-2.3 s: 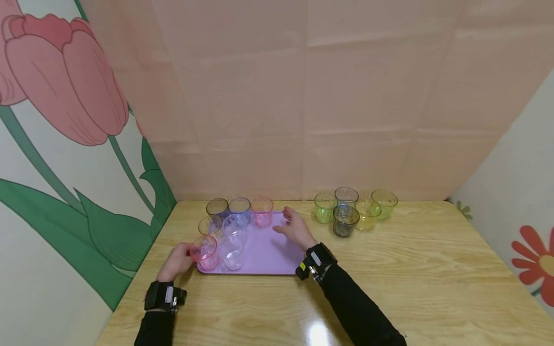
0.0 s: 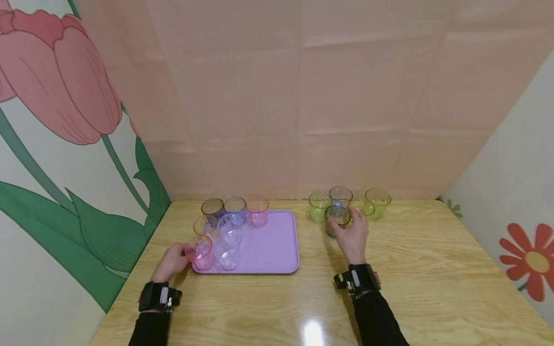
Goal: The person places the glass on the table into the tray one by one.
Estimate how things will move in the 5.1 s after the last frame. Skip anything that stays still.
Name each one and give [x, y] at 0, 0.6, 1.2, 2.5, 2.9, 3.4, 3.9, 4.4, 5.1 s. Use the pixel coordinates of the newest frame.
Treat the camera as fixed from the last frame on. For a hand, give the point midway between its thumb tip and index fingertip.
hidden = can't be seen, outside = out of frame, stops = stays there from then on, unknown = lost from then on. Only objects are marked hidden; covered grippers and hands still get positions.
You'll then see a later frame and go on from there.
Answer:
dark gray glass: [337, 220] [335, 220] [332, 224] [293, 231] [282, 232] [265, 231] [258, 230] stops
right hand: [354, 214] [351, 216] [345, 219] [301, 224] [290, 225] [275, 228] [269, 228] stops

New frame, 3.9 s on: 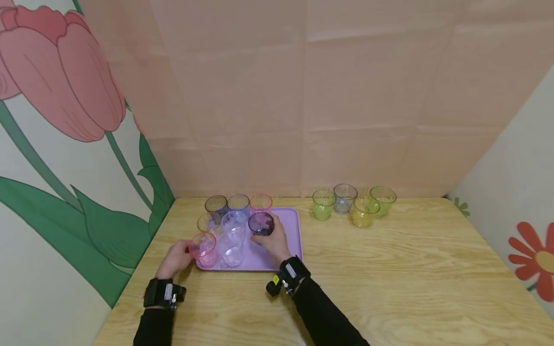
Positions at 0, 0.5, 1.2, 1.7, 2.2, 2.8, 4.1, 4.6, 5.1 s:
right hand: [273, 226] [272, 227] [272, 227] [281, 231] [297, 222] [327, 208] [341, 212] [336, 202] [329, 202]

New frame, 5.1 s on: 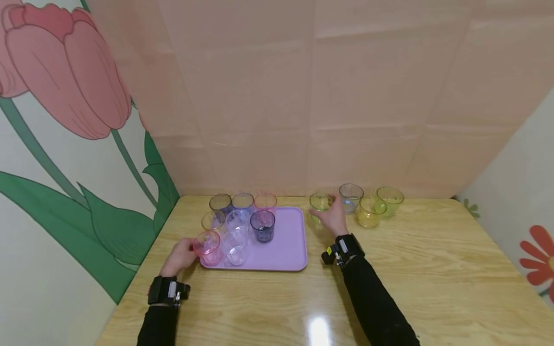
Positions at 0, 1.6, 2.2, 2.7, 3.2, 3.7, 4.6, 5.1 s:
green glass: [320, 207] [316, 223] [295, 231] [285, 234] [280, 236] [277, 239] [265, 247] [261, 247]
right hand: [334, 202] [324, 216] [303, 225] [292, 233] [288, 235] [284, 240] [279, 248] [277, 248]

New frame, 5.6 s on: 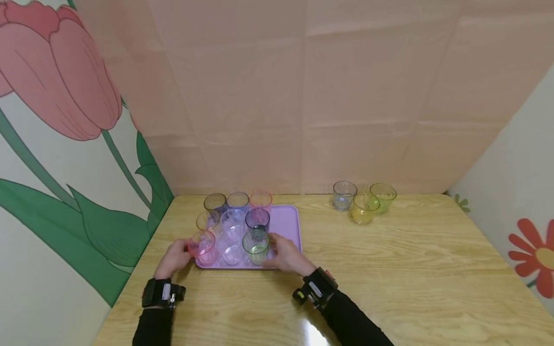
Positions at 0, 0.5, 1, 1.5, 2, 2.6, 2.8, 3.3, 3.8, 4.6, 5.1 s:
yellow glass: [364, 209] [364, 209] [364, 209] [364, 209] [364, 209] [366, 208] [366, 208] [363, 209] [340, 211] [302, 214] [287, 213]
right hand: [278, 250] [295, 232] [322, 211] [350, 200] [371, 198] [384, 204] [381, 205] [378, 205] unknown

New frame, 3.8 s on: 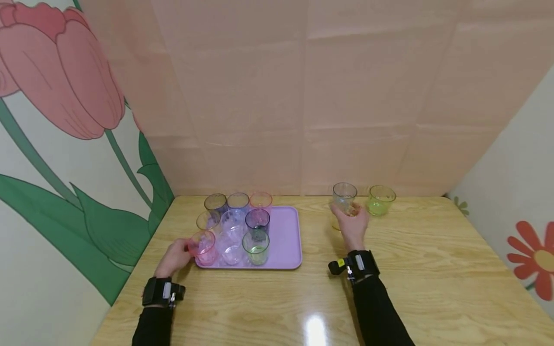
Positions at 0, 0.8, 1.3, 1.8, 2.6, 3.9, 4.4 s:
yellow glass: [340, 212] [302, 214] [287, 214] [285, 209] stops

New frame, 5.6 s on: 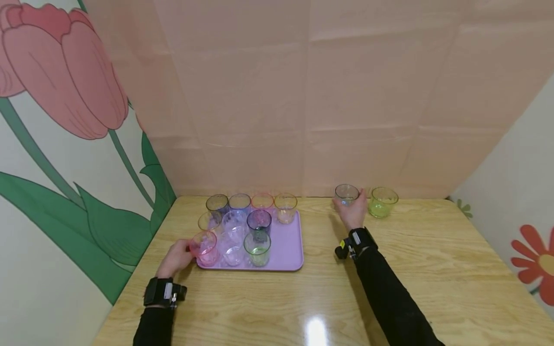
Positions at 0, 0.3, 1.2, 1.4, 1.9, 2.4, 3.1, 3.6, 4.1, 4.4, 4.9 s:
pale blue glass: hidden hidden [339, 204] [337, 207] [334, 210] [325, 215] [304, 222] [296, 225] [288, 229] stops

